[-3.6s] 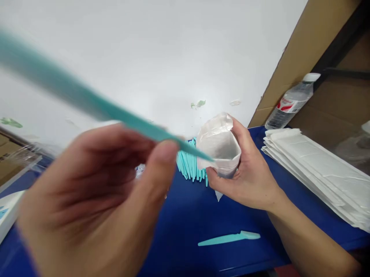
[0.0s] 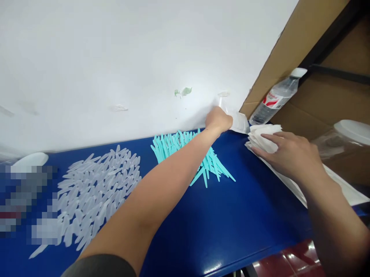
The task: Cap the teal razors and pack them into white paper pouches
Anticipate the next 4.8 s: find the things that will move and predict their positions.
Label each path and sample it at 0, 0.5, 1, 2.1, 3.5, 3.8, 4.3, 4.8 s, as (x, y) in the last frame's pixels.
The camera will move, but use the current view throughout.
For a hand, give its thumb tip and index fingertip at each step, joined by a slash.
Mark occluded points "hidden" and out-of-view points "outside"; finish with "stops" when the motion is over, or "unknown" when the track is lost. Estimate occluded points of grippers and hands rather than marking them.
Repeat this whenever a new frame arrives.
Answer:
white paper pouch: (235, 120) (238, 130) (227, 134) stops
teal razor: hidden hidden hidden (174, 147) (165, 178) (165, 182) (166, 185) (165, 189)
translucent razor cap: hidden hidden hidden hidden (128, 178) (135, 180) (139, 188) (146, 192)
left hand: (229, 117)/(228, 117) (244, 141)/(239, 134) (132, 131)/(138, 143) (118, 178)/(120, 182) (129, 176)/(130, 179) (134, 177)/(135, 180) (143, 185)/(145, 187) (146, 189)/(150, 191)
right hand: (255, 146)/(262, 138) (244, 155)/(248, 148) (197, 173)/(199, 173) (171, 156)/(178, 154) (159, 185)/(166, 191) (161, 189)/(168, 197) (163, 193)/(170, 200) (163, 196)/(166, 203)

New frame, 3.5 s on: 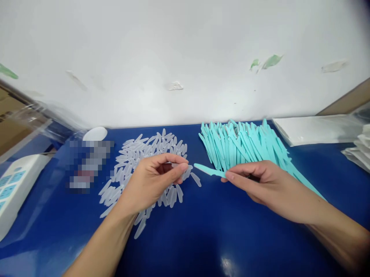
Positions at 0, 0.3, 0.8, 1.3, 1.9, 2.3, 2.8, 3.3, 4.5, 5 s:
teal razor: (228, 176) (228, 182) (229, 185) (231, 191) (235, 181) (235, 181) (233, 186) (259, 221) (261, 269) (310, 245)
translucent razor cap: (186, 167) (193, 170) (197, 180) (209, 187) (195, 172) (196, 174) (206, 183) (232, 219) hidden hidden
left hand: (189, 165)/(186, 168) (192, 166)/(192, 170) (202, 178)/(203, 181) (209, 184)/(212, 188) (191, 176)/(196, 170) (192, 175)/(193, 169) (209, 181)/(203, 170) (229, 217)/(238, 214) (234, 220)/(250, 220) (307, 249)/(297, 248)
right hand: (223, 183)/(228, 191) (226, 189)/(231, 199) (228, 194)/(235, 205) (228, 198)/(231, 208) (234, 188)/(237, 196) (233, 188)/(236, 196) (229, 194)/(237, 206) (260, 229)/(250, 219) (261, 157)/(267, 162) (267, 154)/(272, 157)

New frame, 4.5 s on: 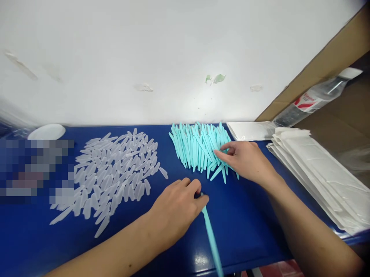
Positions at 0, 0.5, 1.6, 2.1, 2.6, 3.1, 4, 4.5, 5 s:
teal razor: (212, 239) (243, 212) (223, 210) stops
teal razor: hidden (222, 146) (199, 169) (198, 175) (196, 182) (200, 178) (201, 176) (200, 177) (209, 188)
translucent razor cap: hidden hidden (165, 176) (166, 173) (176, 185) (168, 178) (169, 173) (178, 180) (189, 191)
left hand: (193, 204)/(206, 203) (240, 214)/(235, 216) (159, 173)/(166, 174) (162, 172)/(165, 175) (175, 181)/(178, 191) (164, 177)/(168, 178) (165, 176)/(168, 171) (171, 183)/(179, 177) (183, 192)/(195, 189)
right hand: (215, 151)/(220, 155) (217, 148)/(222, 151) (194, 172)/(196, 178) (193, 180)/(194, 186) (191, 187)/(191, 193) (197, 184)/(197, 190) (200, 183)/(201, 189) (197, 184)/(197, 189) (210, 193)/(217, 202)

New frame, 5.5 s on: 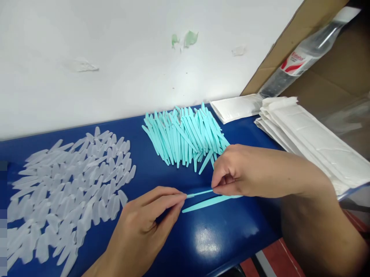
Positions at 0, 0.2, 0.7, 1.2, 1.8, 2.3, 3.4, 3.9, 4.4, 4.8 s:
teal razor: (202, 192) (193, 190) (215, 181) (213, 200) (204, 204) stops
translucent razor cap: (195, 186) (204, 182) (224, 174) (227, 195) stops
teal razor: hidden hidden hidden hidden hidden (211, 134) (177, 165) (173, 169) (174, 172) (177, 165)
translucent razor cap: hidden hidden hidden hidden hidden (125, 178) (138, 176) (129, 169) (146, 171) (121, 165)
left hand: (178, 201)/(190, 204) (172, 193)/(180, 190) (213, 181)/(216, 180) (214, 203)/(218, 194) (83, 163)/(87, 161) (119, 183)/(124, 184) (138, 178)/(141, 173) (125, 164)/(127, 166) (144, 169)/(144, 175) (119, 168)/(118, 170)
right hand: (220, 191)/(236, 201) (211, 192)/(221, 201) (230, 149)/(230, 152) (219, 128)/(223, 135) (210, 130)/(215, 134) (209, 132)/(215, 134) (173, 171)/(180, 176) (169, 179)/(178, 183) (168, 180)/(172, 188) (176, 174)/(178, 179)

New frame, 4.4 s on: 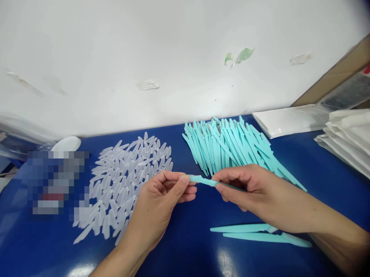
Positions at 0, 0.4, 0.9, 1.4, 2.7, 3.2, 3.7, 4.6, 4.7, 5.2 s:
teal razor: (220, 185) (222, 178) (226, 181) (230, 196) (239, 209) (238, 183) (238, 216) (243, 231) stops
translucent razor cap: (192, 178) (173, 169) (182, 179) (201, 199) hidden (244, 149) (264, 216) (266, 221) stops
left hand: (191, 177)/(188, 181) (173, 172)/(169, 173) (176, 182)/(179, 191) (192, 205)/(199, 217) (215, 212)/(229, 212) (234, 209)/(245, 220) (230, 222)/(233, 203) (214, 212)/(224, 204) (211, 209)/(220, 202) (161, 194)/(168, 186)
right hand: (214, 192)/(216, 201) (223, 188)/(223, 193) (224, 190)/(222, 194) (228, 201)/(225, 211) (254, 215)/(276, 231) (252, 212)/(246, 207) (270, 152)/(271, 156) (252, 147)/(257, 152) (252, 147)/(255, 151) (264, 141)/(266, 146)

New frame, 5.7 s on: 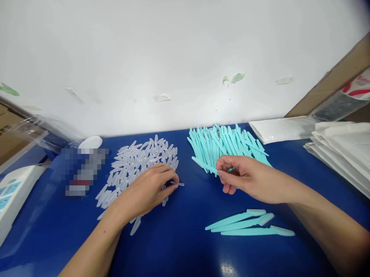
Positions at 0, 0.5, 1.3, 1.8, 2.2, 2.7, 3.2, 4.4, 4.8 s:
teal razor: (219, 172) (219, 180) (221, 179) (221, 179) (219, 185) (217, 181) (232, 202) (224, 216) (224, 216)
translucent razor cap: (179, 184) (181, 171) (185, 172) (189, 175) (202, 186) (194, 168) (245, 195) (245, 207) (245, 207)
teal razor: hidden hidden hidden hidden hidden hidden hidden (262, 135) (223, 143)
left hand: (176, 183)/(178, 187) (180, 167)/(180, 170) (186, 170)/(185, 171) (188, 174)/(189, 174) (202, 184)/(205, 186) (210, 184)/(212, 182) (231, 204)/(231, 207) (185, 176)/(189, 170) (164, 178)/(161, 181)
right hand: (215, 178)/(223, 180) (217, 185)/(225, 190) (220, 185)/(229, 190) (220, 185)/(230, 191) (217, 189)/(222, 196) (230, 197)/(231, 202) (259, 136)/(268, 148) (265, 138)/(267, 142) (232, 151)/(230, 151)

